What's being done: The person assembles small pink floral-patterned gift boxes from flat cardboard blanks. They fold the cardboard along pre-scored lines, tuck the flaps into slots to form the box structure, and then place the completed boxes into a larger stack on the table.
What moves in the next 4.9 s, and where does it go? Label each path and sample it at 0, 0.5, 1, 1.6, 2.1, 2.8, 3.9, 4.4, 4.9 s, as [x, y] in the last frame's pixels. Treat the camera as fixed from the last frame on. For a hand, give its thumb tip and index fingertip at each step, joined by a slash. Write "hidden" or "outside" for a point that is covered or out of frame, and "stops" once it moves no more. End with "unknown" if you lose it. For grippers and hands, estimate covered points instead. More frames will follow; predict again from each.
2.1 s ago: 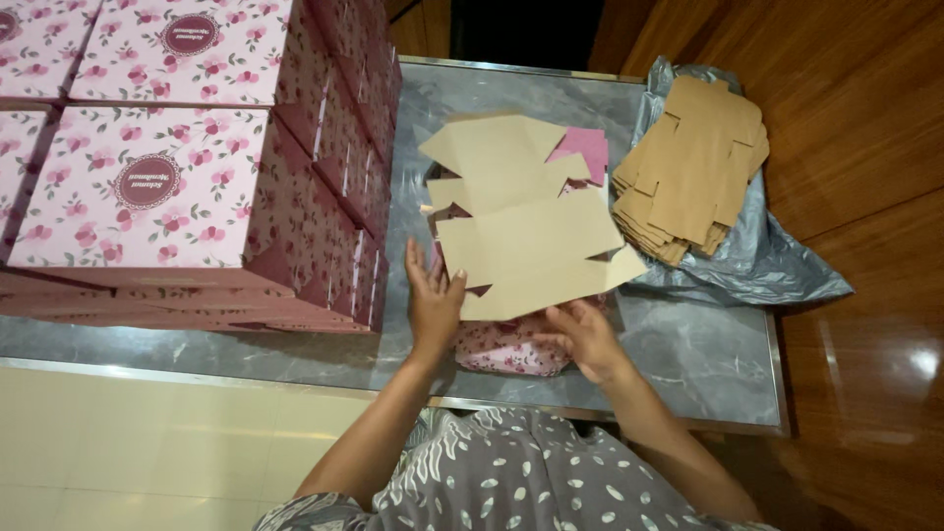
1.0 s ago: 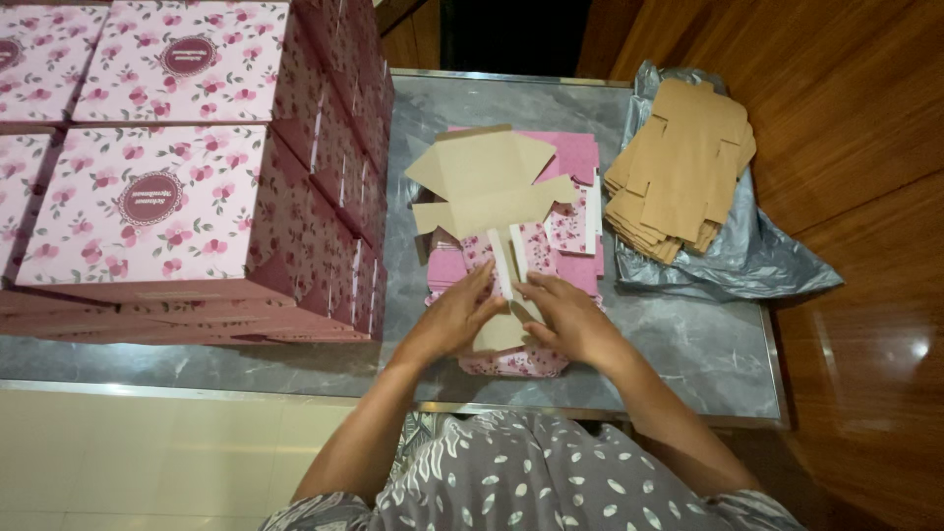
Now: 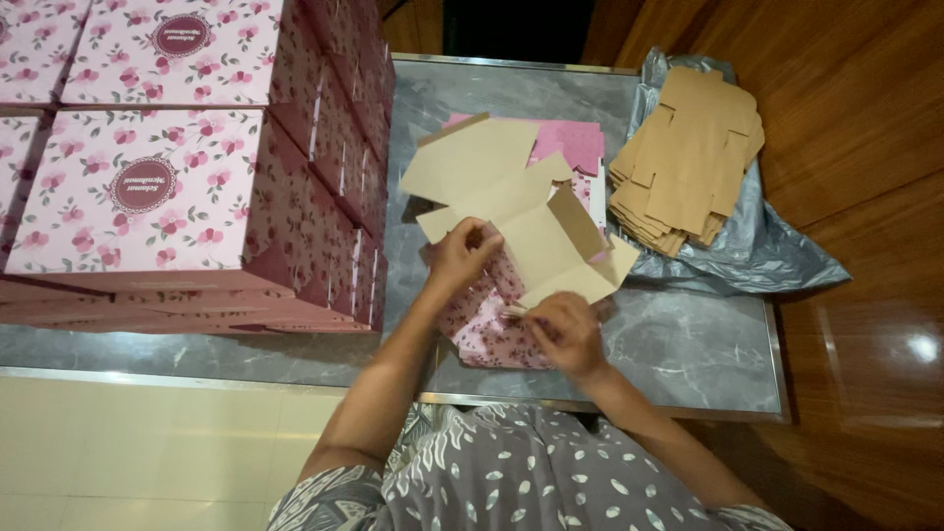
small pink floral gift box: [516, 224] [525, 211] [524, 207] [524, 225] [509, 216] [505, 185] [541, 204] [554, 202] [549, 202]
left hand: [500, 239]/[489, 232] [517, 233]/[507, 244] [524, 241]/[513, 249] [524, 265]/[519, 259] [532, 237]/[537, 263] [564, 250]/[553, 271] [514, 251]/[509, 235] [535, 262]/[528, 245] [544, 279]/[544, 245]
right hand: [529, 325]/[533, 314] [573, 275]/[583, 277] [555, 287]/[564, 279] [623, 258]/[618, 233] [580, 299]/[578, 282] [574, 285]/[619, 239] [580, 249]/[587, 244] [559, 250]/[566, 243] [565, 260]/[562, 250]

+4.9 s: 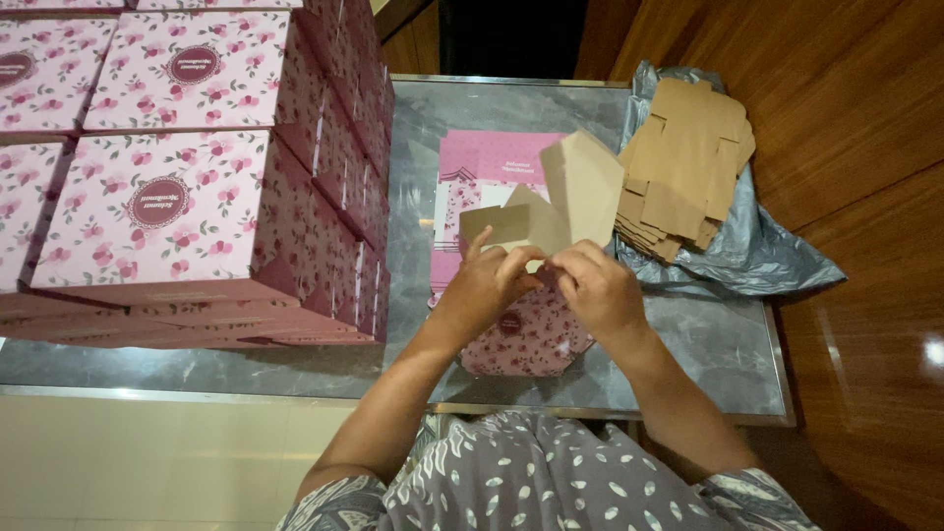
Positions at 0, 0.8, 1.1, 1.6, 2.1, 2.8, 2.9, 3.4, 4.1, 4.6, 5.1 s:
small pink floral gift box: [543, 212] [557, 219] [550, 226] [578, 246] [530, 221] [537, 224] [538, 227] [537, 224] [527, 235] [515, 267] [501, 261]
left hand: [541, 287]/[540, 254] [530, 297]/[546, 257] [500, 255]/[502, 227] [470, 225]/[506, 203] [493, 234]/[522, 256] [499, 253]/[524, 269] [498, 246]/[515, 283] [511, 260]/[542, 272] [473, 298]/[455, 263] [480, 287]/[439, 227] [475, 265]/[410, 221]
right hand: [561, 268]/[557, 258] [549, 296]/[537, 286] [530, 308]/[528, 287] [540, 302]/[541, 280] [611, 276]/[582, 236] [574, 249]/[576, 231] [576, 249]/[582, 231] [576, 248]/[573, 226] [579, 291]/[563, 238] [584, 264]/[592, 226] [569, 265]/[578, 235]

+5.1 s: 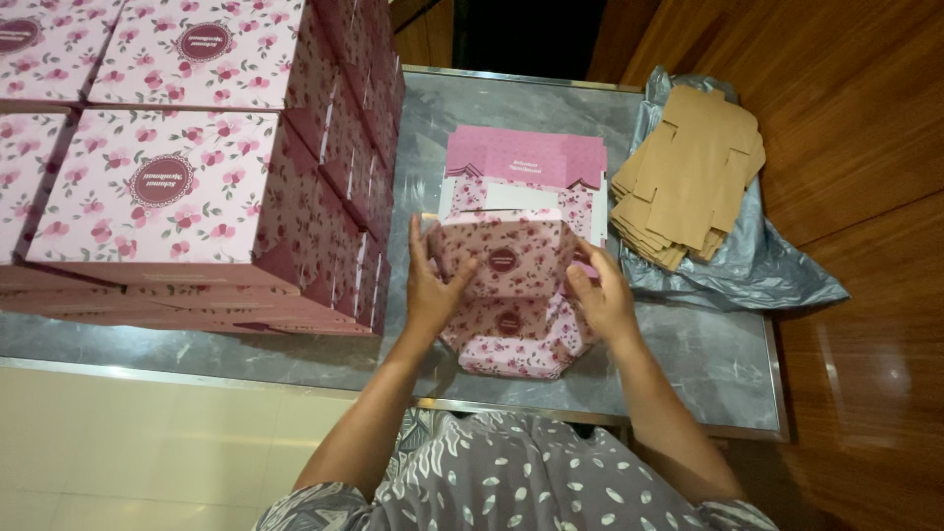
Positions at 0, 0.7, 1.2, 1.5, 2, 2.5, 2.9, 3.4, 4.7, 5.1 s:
small pink floral gift box: [504, 260] [496, 260] [498, 255] [500, 254] [498, 256] [510, 240] [507, 238] [509, 241] [503, 254] [507, 250]
left hand: [478, 262]/[415, 214] [452, 255]/[446, 235] [454, 251]/[454, 238] [456, 254]/[457, 241] [465, 273]/[440, 220] [475, 273]/[448, 205] [465, 246]/[453, 203] [471, 264]/[455, 201] [462, 286]/[453, 206] [471, 276]/[453, 212]
right hand: [572, 267]/[583, 237] [543, 270]/[554, 251] [541, 267]/[553, 250] [545, 269]/[555, 246] [544, 306]/[563, 277] [567, 270]/[568, 238] [562, 261]/[563, 243] [560, 264]/[567, 236] [551, 282]/[563, 234] [554, 270]/[569, 232]

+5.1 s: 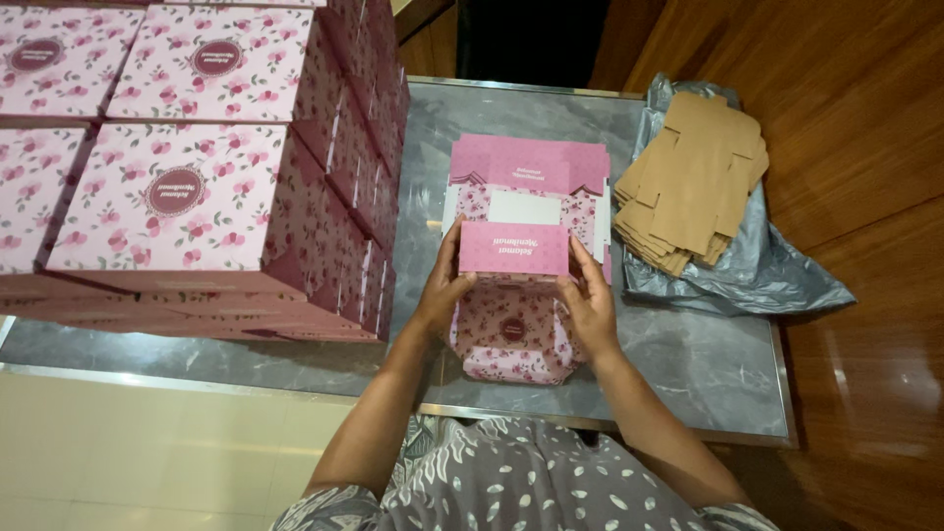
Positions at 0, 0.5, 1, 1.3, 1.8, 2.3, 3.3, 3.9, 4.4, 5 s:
small pink floral gift box: [513, 255] [515, 251] [519, 121] [499, 81] [470, 83] [440, 79] [451, 101] stops
pink floral cardboard box blank: [524, 255] [524, 255] [524, 255] [524, 255] [524, 255] [524, 255] [524, 255] [537, 272] [537, 260] [627, 190]
left hand: [478, 280]/[459, 218] [473, 229]/[469, 204] [486, 210]/[458, 182] [505, 249]/[479, 204] [494, 255]/[472, 210] [493, 258]/[469, 212] [505, 285]/[487, 239] [488, 273]/[478, 243] [433, 276]/[452, 260] [530, 315]/[528, 267]
right hand: [559, 275]/[574, 237] [560, 260]/[570, 217] [558, 122]/[566, 117] [530, 69]/[543, 66] [502, 79]/[509, 75] [484, 68]/[483, 84] [528, 405]/[512, 361] [537, 404]/[531, 390] [578, 358]/[590, 363] [650, 329]/[655, 312]

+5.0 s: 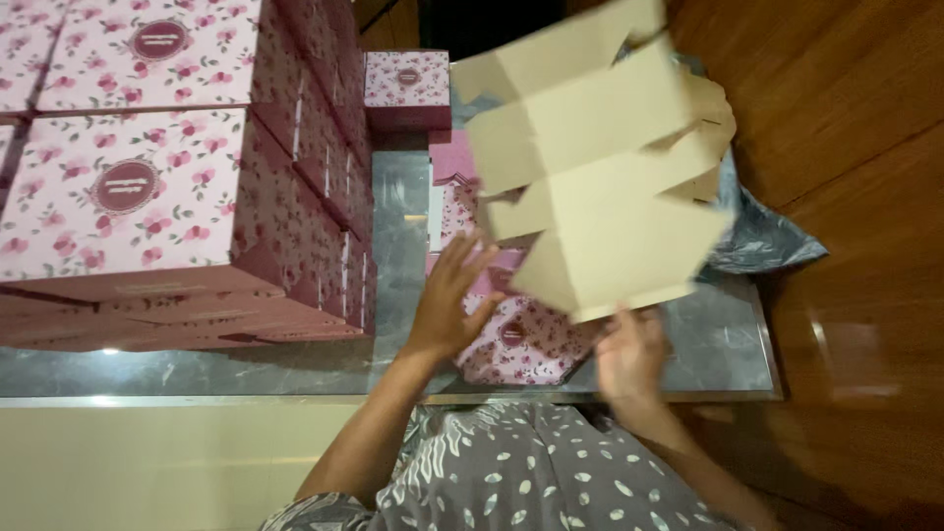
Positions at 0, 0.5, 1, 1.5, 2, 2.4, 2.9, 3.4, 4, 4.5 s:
pink floral cardboard box blank: [590, 170] [515, 233] [509, 228] [516, 243] [555, 267] [551, 263] [544, 237] [516, 248] [519, 246] [523, 246]
left hand: [501, 300]/[495, 251] [517, 363]/[512, 322] [507, 331]/[507, 319] [492, 325]/[498, 306] [492, 293]/[490, 256] [577, 338]/[585, 278] [460, 287]/[435, 229] [408, 284]/[386, 265] [533, 376]/[532, 305] [431, 278]/[399, 248]
right hand: [620, 303]/[625, 286] [562, 367]/[561, 356] [524, 386]/[520, 321] [573, 349]/[571, 342] [582, 273]/[588, 268] [577, 271]/[580, 265] [570, 310]/[572, 310] [607, 330]/[644, 298] [532, 348]/[550, 283] [619, 292]/[654, 266]

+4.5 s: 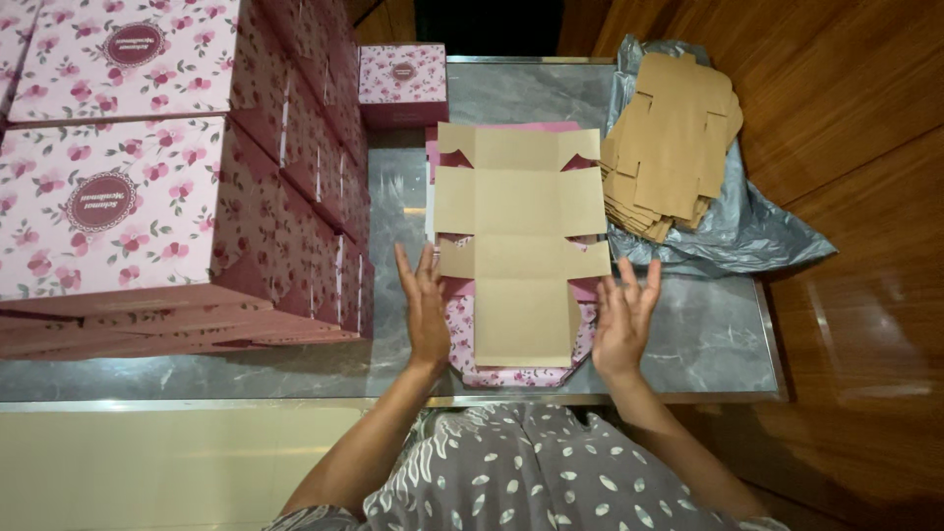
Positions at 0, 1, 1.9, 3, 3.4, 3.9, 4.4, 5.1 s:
pink floral cardboard box blank: [522, 242] [529, 240] [528, 274] [529, 268] [532, 272] [521, 239] [525, 233] [547, 216]
left hand: [428, 277]/[396, 247] [456, 227]/[415, 197] [531, 268]/[513, 217] [515, 164]/[489, 128] [485, 171]/[472, 132] [434, 181]/[417, 135] [433, 246]/[403, 194] [444, 291]/[451, 257]
right hand: [621, 289]/[657, 261] [608, 228]/[644, 203] [592, 220]/[589, 203] [522, 223]/[534, 171] [592, 219]/[606, 167] [631, 226]/[644, 193] [620, 290]/[646, 245] [633, 255]/[661, 226]

